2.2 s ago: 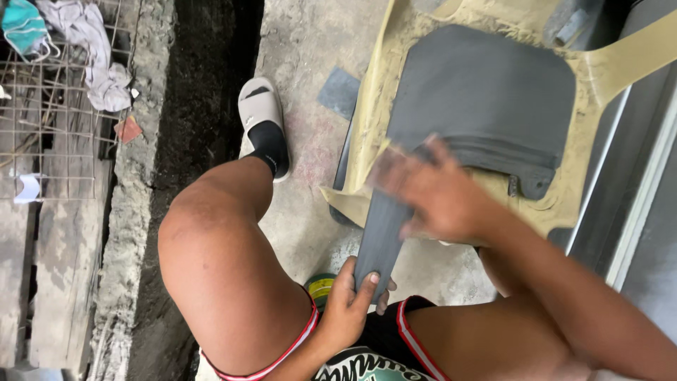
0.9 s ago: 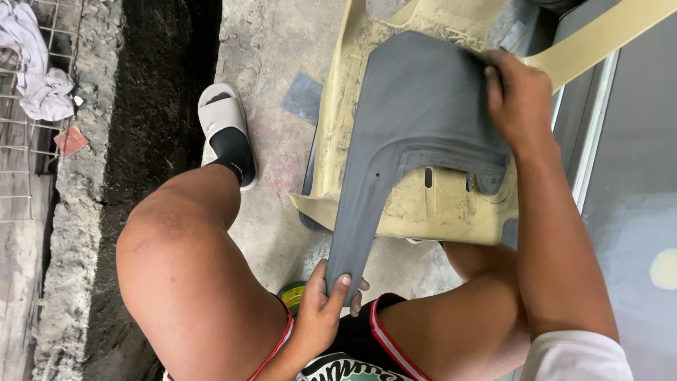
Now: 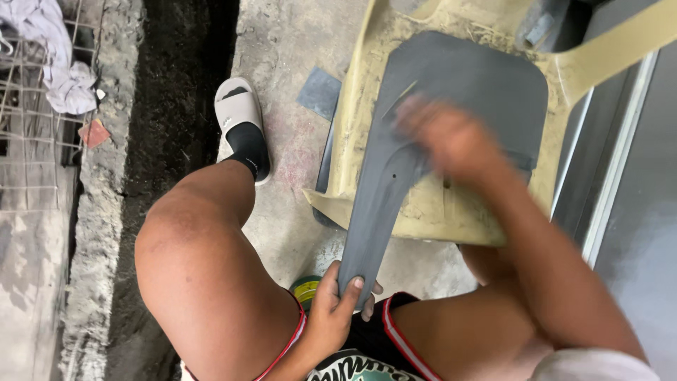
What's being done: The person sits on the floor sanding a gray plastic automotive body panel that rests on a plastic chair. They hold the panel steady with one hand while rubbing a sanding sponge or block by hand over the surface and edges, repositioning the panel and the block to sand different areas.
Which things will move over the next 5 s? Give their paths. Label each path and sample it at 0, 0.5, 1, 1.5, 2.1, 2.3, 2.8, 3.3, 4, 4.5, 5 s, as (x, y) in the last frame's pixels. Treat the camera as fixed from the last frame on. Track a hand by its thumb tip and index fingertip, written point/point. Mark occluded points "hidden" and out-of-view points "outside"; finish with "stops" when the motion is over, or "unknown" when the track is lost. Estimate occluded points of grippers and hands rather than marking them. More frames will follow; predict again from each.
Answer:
gray plastic body panel: (444, 93) (417, 128) (422, 130) (442, 122) (460, 87) (430, 122) (429, 119) (421, 126) (428, 118) (406, 127) (435, 111)
gray and yellow sanding block: (406, 108) (429, 64) (455, 49) (372, 168) (412, 105) (479, 81) (532, 96) (433, 96) (396, 155) (384, 198) (412, 146)
left hand: (361, 278)/(365, 274) (355, 278)/(360, 278) (353, 277)/(358, 275) (358, 275)/(360, 274) (359, 277)/(363, 274) (359, 273)/(363, 268) (357, 259)/(362, 252) (367, 261)/(371, 253) (392, 267)/(384, 239) (341, 272)/(375, 241) (387, 266)/(380, 252)
right hand: (432, 143)/(404, 124) (439, 105)/(417, 77) (446, 78)/(438, 55) (411, 183)/(372, 172) (443, 148)/(411, 131) (477, 121)/(457, 89) (524, 118)/(517, 99) (455, 135)/(420, 114) (439, 174)/(401, 167) (426, 215)/(390, 209) (463, 167)/(432, 148)

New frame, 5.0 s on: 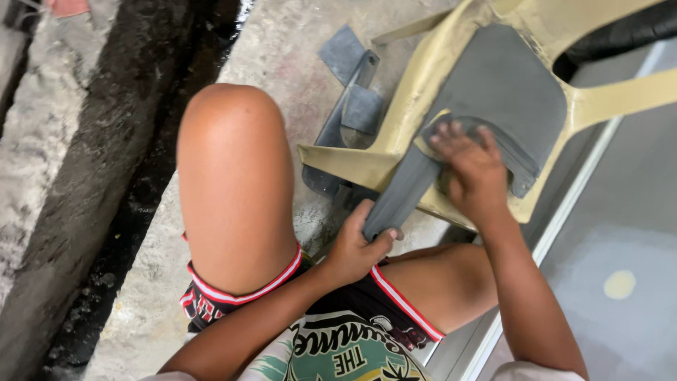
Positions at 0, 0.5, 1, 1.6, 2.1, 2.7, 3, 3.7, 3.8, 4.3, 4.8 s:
gray plastic body panel: (481, 104) (473, 98) (471, 91) (477, 97) (476, 91) (474, 85) (466, 107) (464, 111) (480, 99) (481, 107) (482, 111)
gray and yellow sanding block: (438, 131) (432, 110) (452, 118) (455, 119) (390, 113) (463, 99) (392, 162) (403, 163) (444, 123) (425, 195) (452, 182)
left hand: (393, 233)/(388, 220) (379, 228)/(370, 220) (373, 222)/(364, 216) (363, 218)/(357, 210) (364, 215)/(358, 208) (368, 229)/(362, 220) (371, 231)/(364, 220) (370, 241)/(366, 223) (368, 232)/(370, 222) (331, 199)/(365, 202) (349, 158)/(335, 135)
right hand: (476, 161)/(457, 137) (438, 159)/(435, 121) (459, 157)/(462, 125) (446, 157)/(447, 125) (410, 147)/(406, 113) (456, 136)/(458, 105) (417, 177)/(403, 151) (422, 188)/(407, 168) (448, 160)/(437, 136) (442, 204)/(437, 197) (456, 179)/(461, 162)

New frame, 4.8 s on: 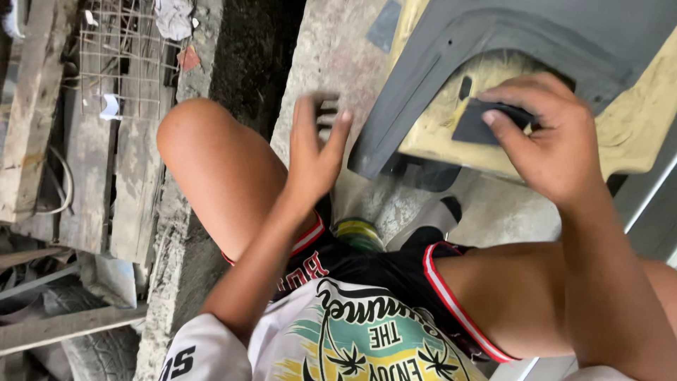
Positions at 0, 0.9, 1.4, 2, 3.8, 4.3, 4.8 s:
gray plastic body panel: (506, 21) (478, 30) (478, 42) (477, 46) hidden hidden (475, 55)
gray and yellow sanding block: (487, 123) (474, 85) (421, 146) (470, 88) (381, 201) (402, 214) (415, 170)
left hand: (355, 117)/(343, 99) (435, 58)/(427, 30) (436, 65)/(428, 43) (436, 68)/(426, 48) unknown
right hand: (493, 118)/(493, 95) (461, 113)/(461, 84) (412, 171)/(400, 142) (459, 123)/(449, 95) (396, 203)/(377, 185) (405, 212)/(391, 201) (423, 185)/(416, 183)

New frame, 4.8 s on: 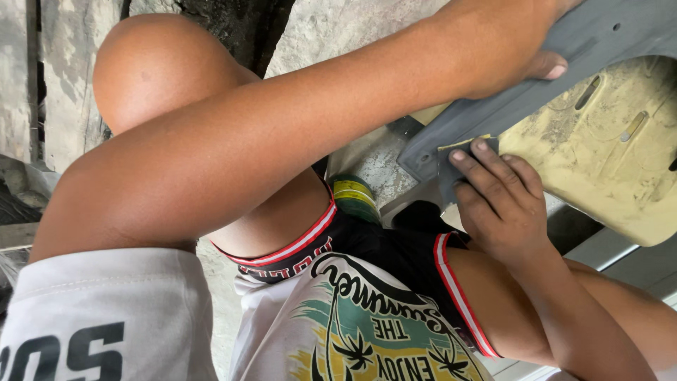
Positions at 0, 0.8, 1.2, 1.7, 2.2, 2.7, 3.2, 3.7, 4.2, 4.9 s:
gray plastic body panel: (598, 34) (601, 35) (599, 36) (611, 19) (622, 35) (618, 12) (604, 10) (591, 5) (598, 3) (601, 2)
gray and yellow sanding block: (461, 164) (412, 182) (456, 175) (507, 185) (473, 154) (379, 130) (416, 149) (416, 147) (400, 138) (404, 142)
left hand: (558, 67)/outside (569, 60)/(571, 13) (573, 60)/(581, 9) (558, 51)/outside (426, 155)/(412, 97) (363, 126)/(365, 103) (413, 147)/(404, 131) (409, 145)/(419, 134) (385, 135)/(404, 123) (404, 144)/(396, 131)
right hand: (465, 184)/(459, 181) (430, 193)/(411, 168) (444, 193)/(422, 170) (524, 180)/(509, 173) (485, 171)/(532, 166) (482, 162)/(473, 157) (457, 145)/(443, 143) (452, 143)/(441, 133) (448, 140)/(437, 132) (443, 139)/(434, 131)

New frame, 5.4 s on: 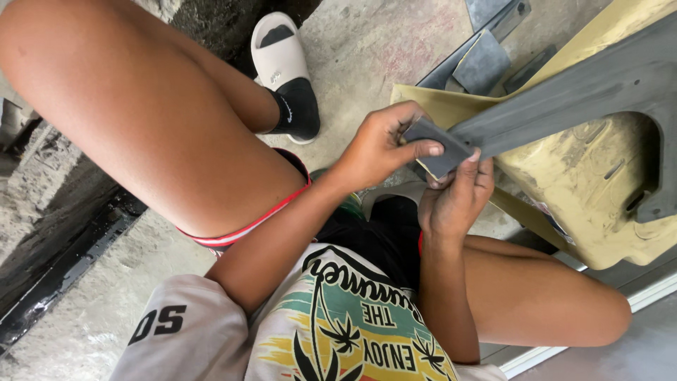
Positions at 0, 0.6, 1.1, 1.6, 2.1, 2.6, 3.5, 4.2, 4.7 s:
gray plastic body panel: (635, 74) (632, 74) (646, 76) (644, 77) (656, 70) (650, 78) (658, 66) (662, 65) (664, 65)
gray and yellow sanding block: (436, 148) (413, 116) (441, 140) (508, 101) (561, 81) (487, 130) (518, 100) (534, 91) (495, 117)
left hand: (438, 149)/(430, 133) (415, 111)/(422, 107) (439, 138)/(436, 130) (526, 107)/(517, 78) (575, 79)/(558, 50) (499, 131)/(486, 105) (528, 98)/(510, 87) (545, 91)/(528, 76) (501, 117)/(484, 99)
right hand: (479, 152)/(463, 147) (478, 152)/(468, 146) (498, 157)/(478, 135) (502, 157)/(483, 131) (491, 163)/(472, 140) (494, 169)/(471, 137) (496, 167)/(474, 137) (502, 163)/(478, 137) (501, 164)/(481, 135)

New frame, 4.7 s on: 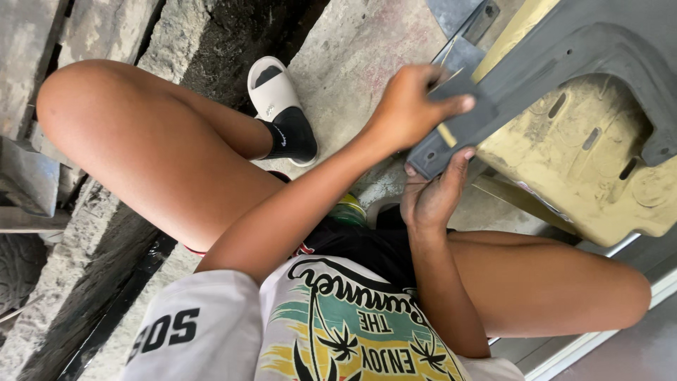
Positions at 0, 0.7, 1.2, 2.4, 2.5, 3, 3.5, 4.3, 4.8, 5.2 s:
gray plastic body panel: (598, 26) (585, 24) (585, 24) (599, 22) (600, 21) (599, 24) (600, 22) (583, 18) stops
gray and yellow sanding block: (461, 108) (434, 208) (474, 171) (445, 166) (461, 154) (470, 147) (441, 174) (455, 196) (463, 171) (457, 168)
left hand: (465, 107)/(449, 94) (414, 223)/(435, 218) (417, 177)/(405, 140) (432, 186)/(431, 182) (433, 186)/(431, 188) (433, 187)/(430, 192) (428, 187)/(435, 176) (431, 198)/(435, 191) (420, 167)/(420, 153) (415, 165)/(434, 160)
right hand: (475, 151)/(453, 128) (421, 240)/(443, 204) (447, 190)/(467, 163) (444, 172)/(444, 151) (443, 167)/(444, 149) (456, 156)/(455, 136) (442, 186)/(444, 168) (420, 217)/(441, 182) (443, 188)/(455, 154) (440, 184)/(441, 153)

